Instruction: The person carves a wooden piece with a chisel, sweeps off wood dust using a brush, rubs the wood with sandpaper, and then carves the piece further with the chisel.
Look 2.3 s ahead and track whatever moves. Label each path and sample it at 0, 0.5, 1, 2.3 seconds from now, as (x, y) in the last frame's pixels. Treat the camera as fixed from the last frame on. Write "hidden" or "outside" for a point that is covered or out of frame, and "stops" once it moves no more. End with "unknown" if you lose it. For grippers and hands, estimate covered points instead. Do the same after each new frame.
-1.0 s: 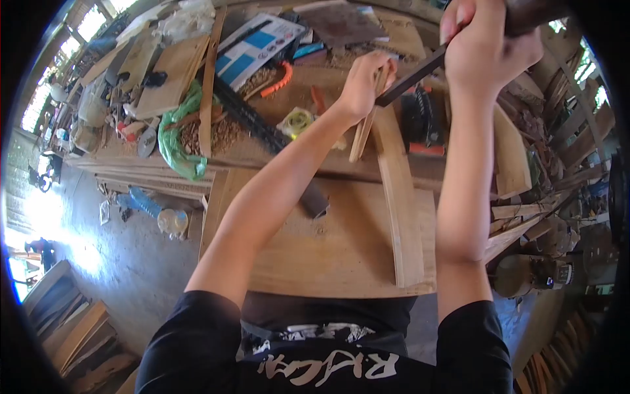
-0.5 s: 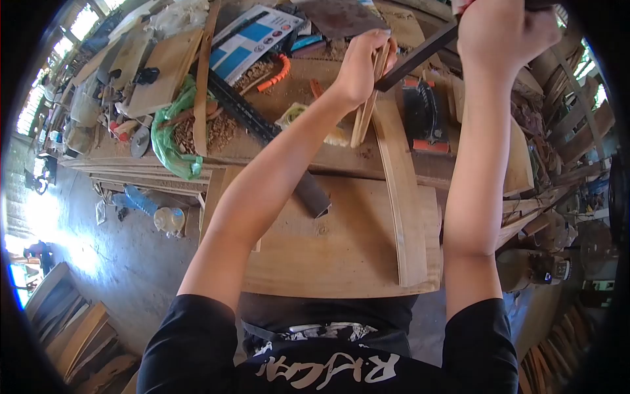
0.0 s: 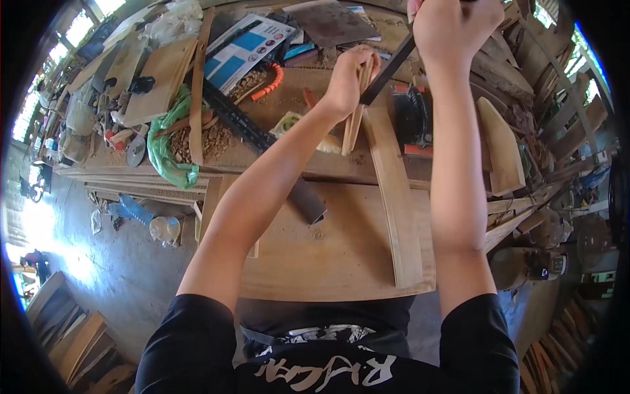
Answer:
dark metal chisel: (394, 63) (386, 74) stops

